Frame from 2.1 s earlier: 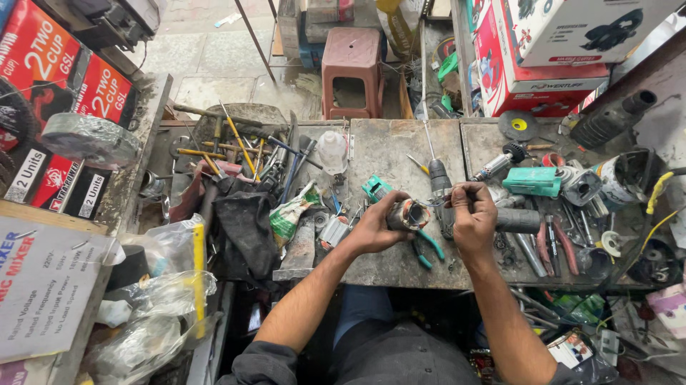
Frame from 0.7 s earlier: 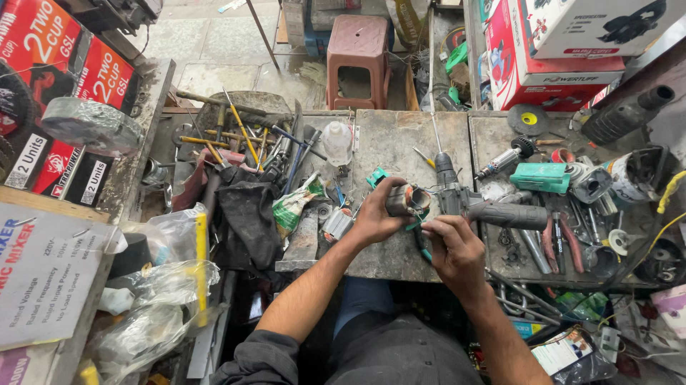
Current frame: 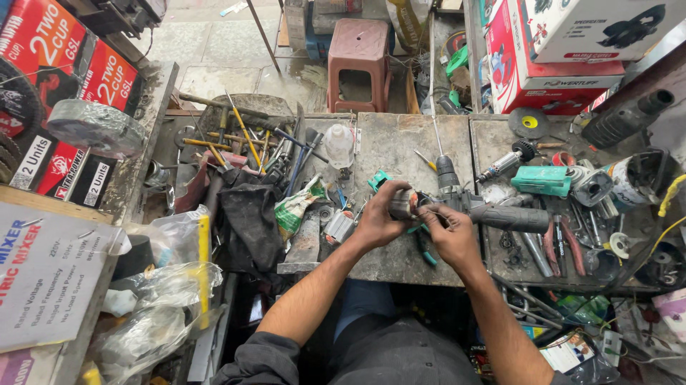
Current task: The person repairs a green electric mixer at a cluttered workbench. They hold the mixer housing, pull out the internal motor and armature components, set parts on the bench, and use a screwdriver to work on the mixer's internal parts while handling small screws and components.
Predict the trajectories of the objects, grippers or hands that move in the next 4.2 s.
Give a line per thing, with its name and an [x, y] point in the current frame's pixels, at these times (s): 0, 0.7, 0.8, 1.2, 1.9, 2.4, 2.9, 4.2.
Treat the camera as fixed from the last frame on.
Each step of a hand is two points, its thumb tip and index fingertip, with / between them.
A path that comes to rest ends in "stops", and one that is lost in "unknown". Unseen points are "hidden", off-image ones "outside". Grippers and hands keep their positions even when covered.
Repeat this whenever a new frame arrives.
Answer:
steel motor stator with copper windings: [404, 204] [417, 199] [421, 198] [428, 206] [434, 207] [437, 212] [438, 213] [443, 226]
left hand: [417, 223]/[406, 188] [427, 222]/[417, 182] [430, 224]/[420, 183] [437, 232]/[429, 190] [441, 235]/[432, 191] [446, 239]/[436, 194] [445, 240]/[433, 196] [452, 250]/[446, 208]
right hand: [422, 211]/[417, 210] [457, 214]/[460, 206] [459, 214]/[465, 207] [471, 223]/[478, 220] [480, 212]/[489, 210] [463, 218]/[465, 212] [458, 230]/[465, 224] [498, 216]/[483, 215]

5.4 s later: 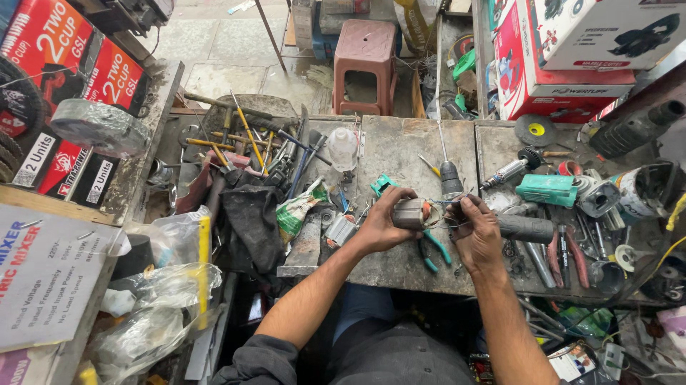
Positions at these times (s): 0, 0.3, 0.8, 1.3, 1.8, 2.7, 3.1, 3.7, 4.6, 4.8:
steel motor stator with copper windings: [411, 214] [411, 218] [405, 219] [408, 224] [400, 221] [347, 195] [369, 218] [386, 228] [406, 223] [409, 222]
green plastic motor housing: [384, 187] [384, 187] [384, 187] [384, 187] [384, 187] [403, 217] [423, 235] [419, 245] stops
left hand: [420, 237]/[414, 198] [417, 242]/[414, 201] [412, 242]/[410, 203] [414, 248]/[414, 207] [407, 244]/[406, 204] [360, 215]/[348, 177] [371, 248]/[369, 197] [384, 255]/[391, 208] [401, 244]/[414, 204] [405, 242]/[417, 202]
right hand: [467, 202]/[463, 198] [467, 200]/[462, 200] [462, 206]/[458, 203] [458, 196]/[466, 197] [463, 208]/[444, 201] [398, 231]/[433, 194] [401, 250]/[436, 205] [397, 263]/[425, 212] [399, 263]/[427, 213] [400, 264]/[430, 214]

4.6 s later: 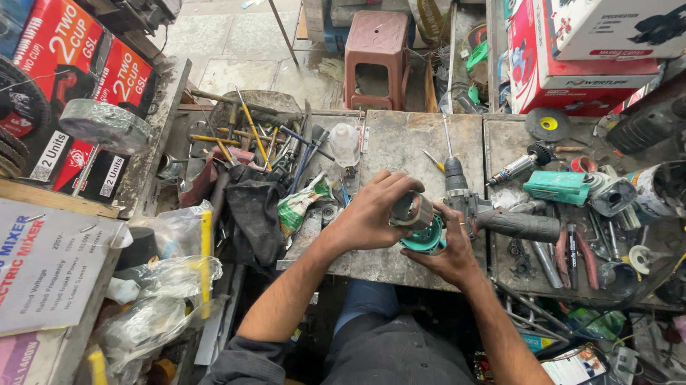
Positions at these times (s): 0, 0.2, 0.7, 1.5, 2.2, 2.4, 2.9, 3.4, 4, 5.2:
steel motor stator with copper windings: [411, 212] [413, 210] [410, 217] [420, 234] [428, 232] [430, 232] [434, 231] [429, 239] [440, 223] [448, 240]
green plastic motor housing: [423, 234] [425, 235] [429, 238] [425, 235] [436, 235] [437, 236] [438, 234] [432, 241] [442, 226] [449, 238]
left hand: [405, 233]/[419, 191] [410, 231]/[422, 189] [418, 240]/[409, 189] [431, 254]/[418, 211] [436, 261]/[425, 216] [440, 265]/[425, 214] [447, 256]/[433, 207] [416, 224]/[428, 211] [432, 215]/[442, 203] [440, 233]/[448, 218]
right hand: [406, 254]/[436, 202] [407, 255]/[439, 203] [402, 247]/[440, 208] [400, 241]/[438, 213] [414, 239]/[447, 219] [408, 242]/[447, 221] [424, 242]/[453, 208] [445, 244]/[441, 213] [455, 210]/[444, 200] [465, 237]/[452, 218]

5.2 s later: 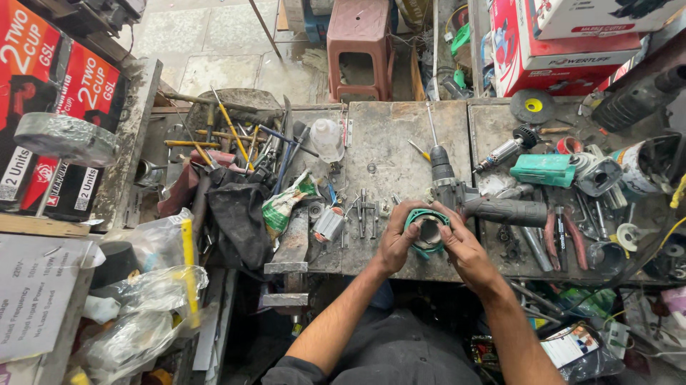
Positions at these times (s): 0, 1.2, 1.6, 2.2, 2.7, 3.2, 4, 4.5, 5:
steel motor stator with copper windings: [428, 231] hidden [405, 214] [398, 186] [397, 180] [399, 181] [399, 169] stops
green plastic motor housing: [427, 230] [396, 211] [405, 214] [398, 186] [397, 180] [399, 181] [399, 169] stops
left hand: [417, 226]/[427, 209] [401, 224]/[405, 207] [396, 201]/[406, 192] [391, 178]/[392, 169] [389, 174]/[393, 165] [391, 176]/[395, 164] [394, 162]/[398, 151] stops
right hand: [444, 227]/[432, 208] [408, 252]/[414, 223] [412, 209]/[422, 196] [411, 177]/[406, 175] [407, 173]/[405, 172] [409, 175]/[413, 173] [407, 166]/[415, 161] [406, 168]/[409, 162] [407, 166]/[408, 162]

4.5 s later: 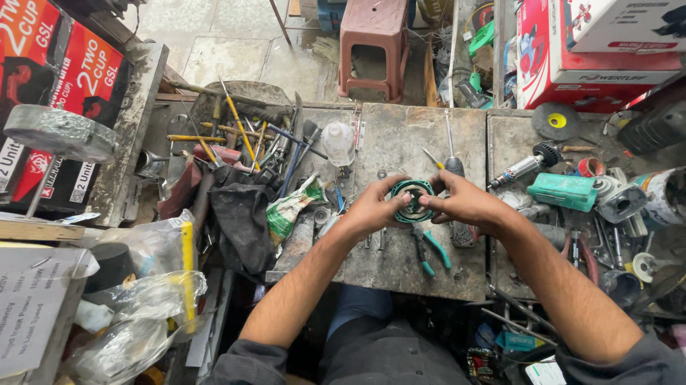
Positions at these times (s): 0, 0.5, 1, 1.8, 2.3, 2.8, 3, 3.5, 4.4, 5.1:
steel motor stator with copper windings: [413, 200] [412, 202] [417, 220] [419, 225] [414, 216] [395, 192] [379, 204] [330, 242] [260, 260] [265, 245]
green plastic motor housing: [413, 201] [411, 203] [417, 220] [419, 226] [414, 216] [387, 197] [388, 212] [307, 268] [252, 269] [259, 252]
left hand: [410, 196]/[413, 183] [408, 197]/[413, 182] [422, 253]/[417, 195] [425, 239]/[415, 201] [418, 235]/[407, 192] [392, 224]/[370, 178] [326, 249]/[302, 211] [258, 280]/[260, 260] [236, 276]/[228, 240] [241, 269]/[235, 233]
right hand: [421, 201]/[423, 192] [422, 200]/[422, 193] [430, 218]/[428, 204] [427, 229]/[439, 215] [421, 219]/[426, 203] [378, 216]/[407, 162] [423, 196]/[417, 165] [301, 269]/[322, 220] [246, 295]/[245, 234] [253, 277]/[253, 211]

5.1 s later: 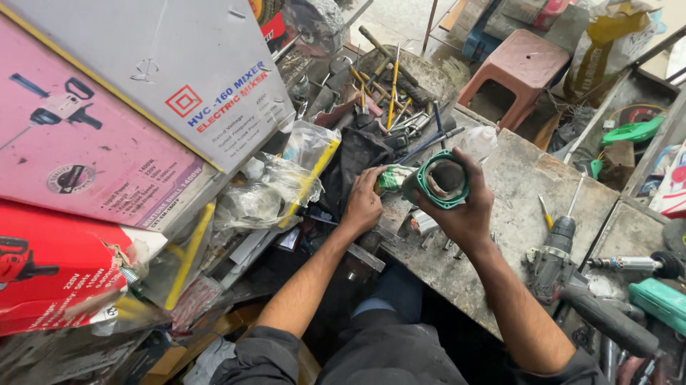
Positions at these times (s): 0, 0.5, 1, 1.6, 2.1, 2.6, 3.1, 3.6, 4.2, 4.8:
steel motor stator with copper windings: [445, 179] [429, 187] [432, 183] [431, 185] [440, 183] [440, 203] [483, 220] [530, 227] [518, 211] hidden
green plastic motor housing: [437, 181] [426, 189] [431, 185] [430, 187] [438, 185] [440, 204] [482, 222] [529, 229] [516, 216] [502, 203]
left hand: [371, 194]/[384, 167] [375, 193]/[389, 166] [377, 191]/[389, 165] [377, 189]/[390, 163] [377, 189]/[390, 163] [380, 188]/[394, 162] [481, 245]/[492, 187] [533, 246]/[552, 207] [538, 251]/[532, 220] [511, 179]/[508, 183]
right hand: [418, 195]/[455, 153] [406, 202]/[437, 159] [413, 199]/[441, 157] [412, 200]/[438, 156] [418, 199]/[452, 158] [416, 218]/[464, 176] [454, 231]/[517, 201] [537, 260]/[605, 232] [515, 264]/[519, 250] [511, 254]/[513, 236]

